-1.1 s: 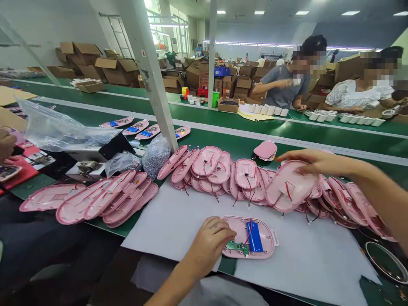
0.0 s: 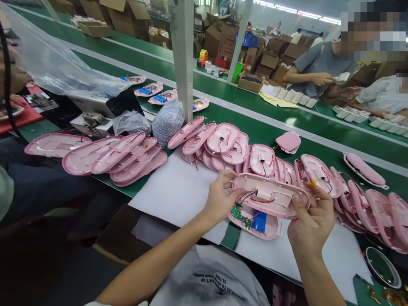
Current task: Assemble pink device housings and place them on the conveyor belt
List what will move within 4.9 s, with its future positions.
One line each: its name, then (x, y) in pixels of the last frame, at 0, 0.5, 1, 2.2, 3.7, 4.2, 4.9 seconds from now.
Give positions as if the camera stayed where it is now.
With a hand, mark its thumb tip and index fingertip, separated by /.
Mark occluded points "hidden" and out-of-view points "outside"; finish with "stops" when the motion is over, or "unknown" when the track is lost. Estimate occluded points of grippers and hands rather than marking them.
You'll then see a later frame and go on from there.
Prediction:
pink base with blue battery and circuit board: (254, 222) (254, 222) (254, 222) (254, 222) (262, 130) (275, 136) (275, 136)
pink cover shell with wires: (270, 196) (258, 192) (258, 193) (259, 192) (264, 125) (277, 133) (277, 133)
pink base with blue battery and circuit board: (198, 105) (198, 105) (198, 105) (198, 105) (198, 105) (198, 102) (280, 229)
left hand: (248, 190)/(242, 176) (249, 196)/(248, 182) (247, 191)/(248, 185) (242, 193)/(242, 184) (249, 225)/(251, 219) unknown
right hand: (293, 195)/(311, 187) (255, 184)/(258, 167) (251, 186)/(254, 169) (255, 182)/(264, 177) (257, 121)/(266, 124) (207, 97)/(210, 99) (267, 196)/(259, 192)

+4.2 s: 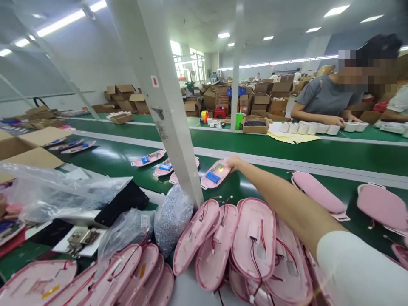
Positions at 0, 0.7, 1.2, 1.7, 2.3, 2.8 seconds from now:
pink base with blue battery and circuit board: (216, 174) hidden outside outside hidden hidden
pink cover shell with wires: (367, 282) (367, 282) (345, 259) outside (349, 258) hidden
right hand: (223, 157)/(226, 157) outside (342, 240)/(300, 222) outside/(404, 243) (345, 240)/(325, 224) unknown

